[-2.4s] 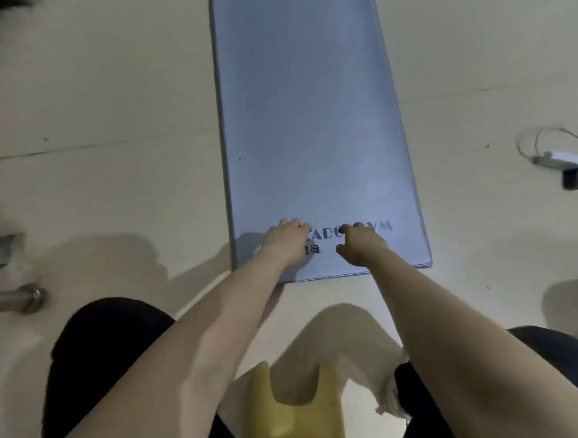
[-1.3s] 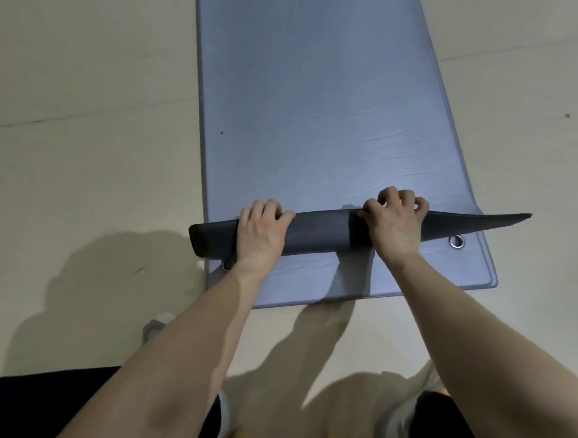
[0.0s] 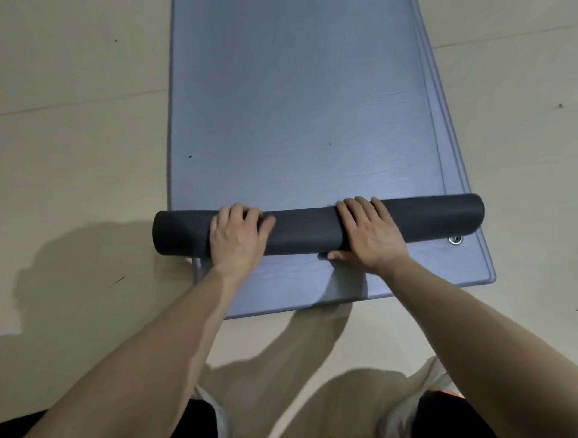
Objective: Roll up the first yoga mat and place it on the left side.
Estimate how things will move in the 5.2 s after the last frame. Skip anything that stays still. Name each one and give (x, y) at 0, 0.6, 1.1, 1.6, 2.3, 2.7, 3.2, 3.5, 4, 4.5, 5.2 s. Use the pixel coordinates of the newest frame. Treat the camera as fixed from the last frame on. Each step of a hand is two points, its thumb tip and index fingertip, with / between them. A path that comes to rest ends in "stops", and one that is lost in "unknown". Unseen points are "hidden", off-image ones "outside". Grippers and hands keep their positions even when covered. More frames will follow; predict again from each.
blue-grey yoga mat with black underside: (307, 135) (302, 130) (302, 131) (302, 117) (294, 117) (295, 113) (295, 145) (298, 136) (299, 115) (293, 164) (291, 133)
left hand: (273, 224)/(253, 220) (261, 276)/(257, 242) (265, 216)/(248, 201) (258, 234)/(257, 185) (257, 219)/(245, 197) (260, 223)/(252, 168) (257, 281)/(242, 228) (253, 232)/(249, 189) (254, 224)/(244, 162) (249, 282)/(250, 229) (264, 228)/(246, 159)
right hand: (329, 259)/(348, 206) (334, 279)/(355, 251) (328, 254)/(347, 193) (359, 229)/(345, 187) (346, 264)/(356, 196) (354, 217)/(344, 164) (351, 280)/(337, 236) (351, 272)/(341, 214) (353, 217)/(342, 168) (334, 293)/(329, 215) (334, 215)/(326, 153)

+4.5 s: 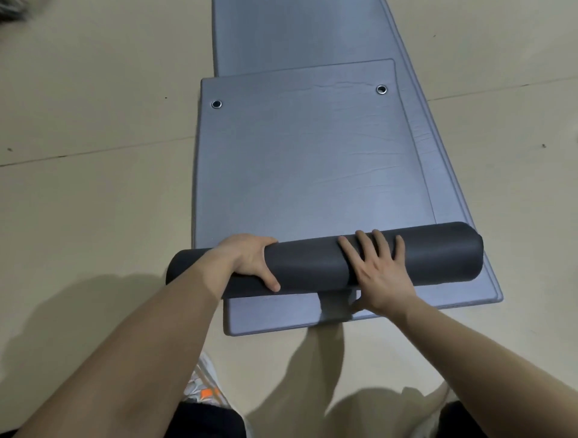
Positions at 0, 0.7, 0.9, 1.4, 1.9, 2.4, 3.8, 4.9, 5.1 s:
blue-grey yoga mat with black underside: (316, 194) (305, 154) (308, 164) (315, 216) (316, 179) (324, 238) (309, 240) (75, 293) outside
left hand: (281, 293)/(279, 249) (290, 249)/(276, 190) (282, 256)/(278, 201) (294, 274)/(280, 232) (303, 231)/(276, 188) (289, 301)/(284, 240) (275, 280)/(279, 214) (210, 247)/(190, 256) (168, 258)/(148, 264)
right hand: (354, 306)/(348, 237) (351, 238)/(343, 185) (347, 255)/(342, 201) (345, 305)/(346, 238) (356, 255)/(355, 194) (354, 298)/(352, 241) (339, 288)/(338, 229) (207, 267)/(234, 239) (164, 278)/(194, 250)

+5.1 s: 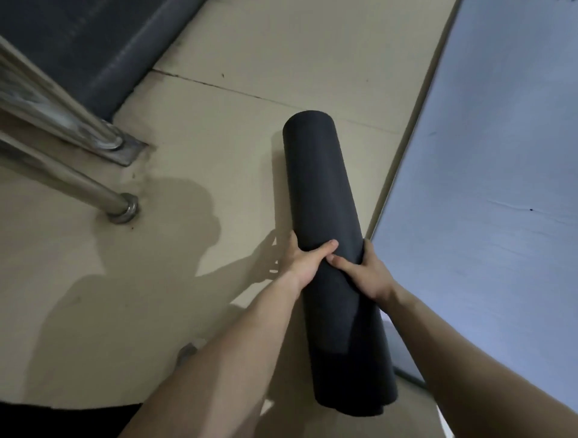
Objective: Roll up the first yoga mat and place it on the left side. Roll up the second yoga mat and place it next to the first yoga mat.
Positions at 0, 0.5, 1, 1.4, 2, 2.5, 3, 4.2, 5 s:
blue-grey yoga mat with black underside: (334, 262) (96, 210) (58, 205) outside (442, 377) stops
blue-grey yoga mat with black underside: (506, 190) (506, 190) (506, 190) (506, 190) (506, 190) (518, 232) (537, 202) (506, 217) (496, 225)
left hand: (340, 240)/(299, 228) (173, 203)/(164, 206) (122, 210)/(108, 200) (137, 224)/(122, 207) (411, 345)/(413, 314) (391, 374)/(419, 332) (447, 295)/(453, 286) (443, 311)/(422, 294) (461, 316)/(456, 268)
right hand: (326, 255)/(349, 240) (173, 220)/(197, 211) (125, 221)/(154, 215) (169, 222)/(190, 212) (496, 356)/(493, 342) (502, 418)/(492, 368) (569, 355)/outside (563, 373)/(576, 373) (514, 360)/(555, 337)

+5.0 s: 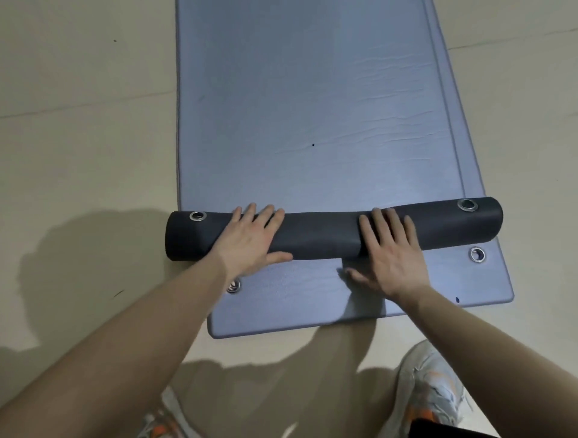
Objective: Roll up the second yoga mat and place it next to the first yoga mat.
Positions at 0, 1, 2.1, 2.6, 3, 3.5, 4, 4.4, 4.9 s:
blue-grey yoga mat with black underside: (316, 140) (302, 126) (303, 119) (305, 109) (298, 154) (296, 129) (295, 132) (299, 172) (297, 146)
left hand: (290, 253)/(276, 208) (275, 253)/(260, 216) (268, 229)/(251, 205) (260, 251)/(263, 193) (258, 308)/(271, 255) (256, 205)/(238, 190) (246, 255)/(250, 198) (244, 280)/(248, 227) (265, 242)/(240, 177)
right hand: (348, 261)/(369, 222) (318, 244)/(338, 194) (330, 274)/(346, 208) (335, 249)/(331, 199) (342, 298)/(349, 253) (320, 268)/(339, 193) (339, 248)/(329, 197) (358, 275)/(337, 235) (347, 246)/(341, 181)

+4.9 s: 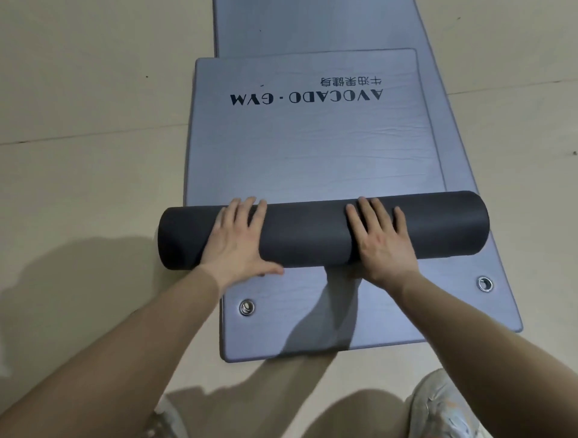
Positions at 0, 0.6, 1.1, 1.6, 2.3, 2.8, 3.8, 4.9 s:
blue-grey yoga mat with black underside: (316, 176) (326, 224) (325, 200) (327, 192) (323, 236) (322, 213) (161, 266) outside
left hand: (283, 265)/(260, 202) (263, 316)/(276, 256) (265, 213)/(258, 202) (267, 256)/(266, 197) (269, 259)/(249, 220) (278, 260)/(274, 186) (155, 251)/(122, 255) outside
right hand: (360, 271)/(355, 209) (354, 315)/(357, 259) (348, 293)/(360, 233) (364, 253)/(350, 201) (343, 284)/(350, 197) (371, 256)/(359, 185) (156, 308)/(181, 236) outside

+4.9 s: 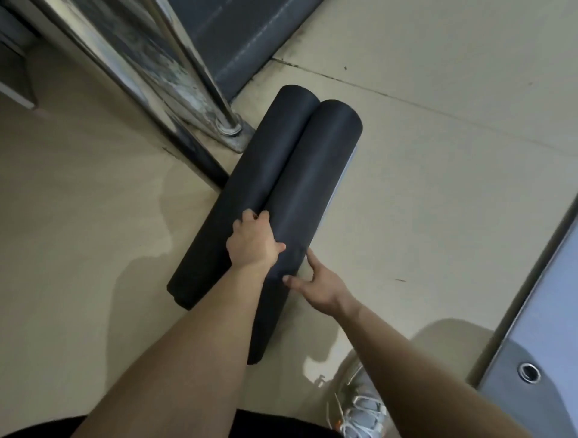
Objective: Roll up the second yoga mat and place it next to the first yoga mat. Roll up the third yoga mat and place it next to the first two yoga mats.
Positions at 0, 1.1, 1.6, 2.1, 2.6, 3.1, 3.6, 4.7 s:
blue-grey yoga mat with black underside: (546, 343) outside outside outside outside outside outside outside
left hand: (285, 241)/(265, 209) outside outside outside outside outside outside outside
right hand: (285, 275)/(311, 244) outside outside outside outside outside outside outside

